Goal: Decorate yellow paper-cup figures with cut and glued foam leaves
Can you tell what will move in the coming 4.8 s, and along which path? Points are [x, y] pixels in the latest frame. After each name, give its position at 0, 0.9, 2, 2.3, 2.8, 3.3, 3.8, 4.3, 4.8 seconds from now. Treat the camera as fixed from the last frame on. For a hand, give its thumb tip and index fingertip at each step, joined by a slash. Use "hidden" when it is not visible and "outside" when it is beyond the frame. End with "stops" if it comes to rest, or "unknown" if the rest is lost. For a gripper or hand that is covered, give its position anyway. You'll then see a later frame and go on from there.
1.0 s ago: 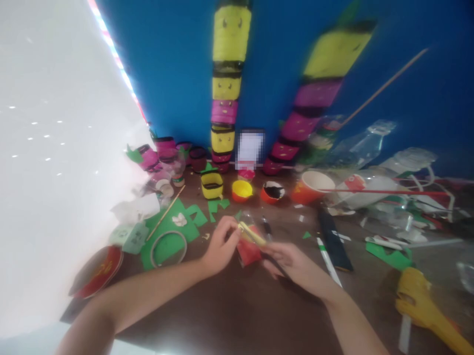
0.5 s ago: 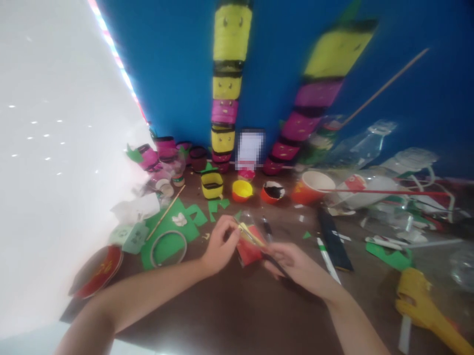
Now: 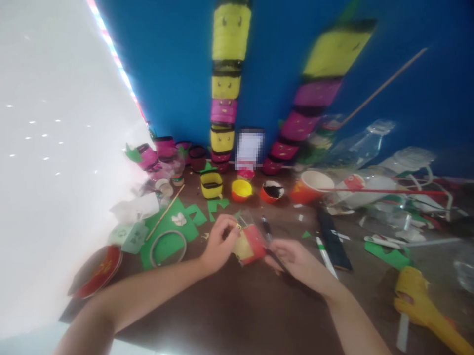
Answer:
right hand: [261, 259]/[273, 262] [253, 258]/[261, 261] [252, 256]/[257, 260] [252, 256]/[259, 260] [252, 255]/[259, 260] [253, 255]/[262, 262] [253, 256]/[258, 261] [253, 260]/[260, 262] [254, 261]/[262, 264]

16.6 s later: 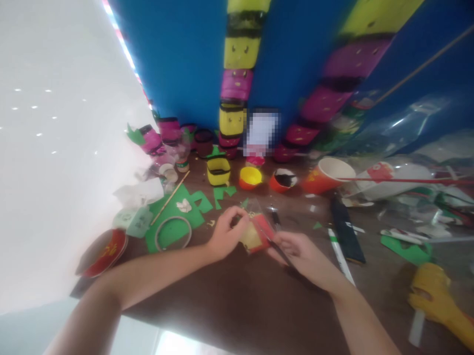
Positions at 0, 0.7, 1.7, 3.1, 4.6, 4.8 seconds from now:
black-handled scissors: [272, 244] [272, 244] [273, 244] [273, 244] [287, 236] [288, 236]
left hand: [247, 215]/[247, 223] [247, 217]/[248, 223] [249, 218]/[248, 224] [247, 219]/[247, 223] [240, 207]/[244, 207] [246, 205]/[244, 203]
right hand: [262, 253]/[272, 255] [263, 255]/[271, 254] [264, 256]/[273, 256] [264, 254]/[272, 256] [279, 245]/[288, 248] [280, 245]/[289, 249]

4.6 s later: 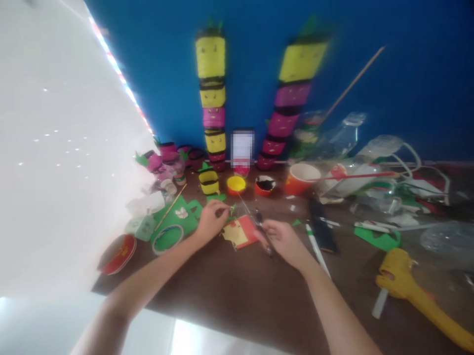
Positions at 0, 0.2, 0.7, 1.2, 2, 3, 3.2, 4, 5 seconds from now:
left hand: [227, 210]/[231, 210] [233, 209]/[232, 207] [235, 203]/[235, 203] [236, 205]/[234, 201] [237, 206]/[235, 202] [236, 206]/[236, 212] stops
right hand: [251, 235]/[262, 238] [251, 234]/[262, 239] [250, 229]/[262, 238] [243, 229]/[257, 240] [243, 235]/[257, 239] [242, 233]/[255, 240] stops

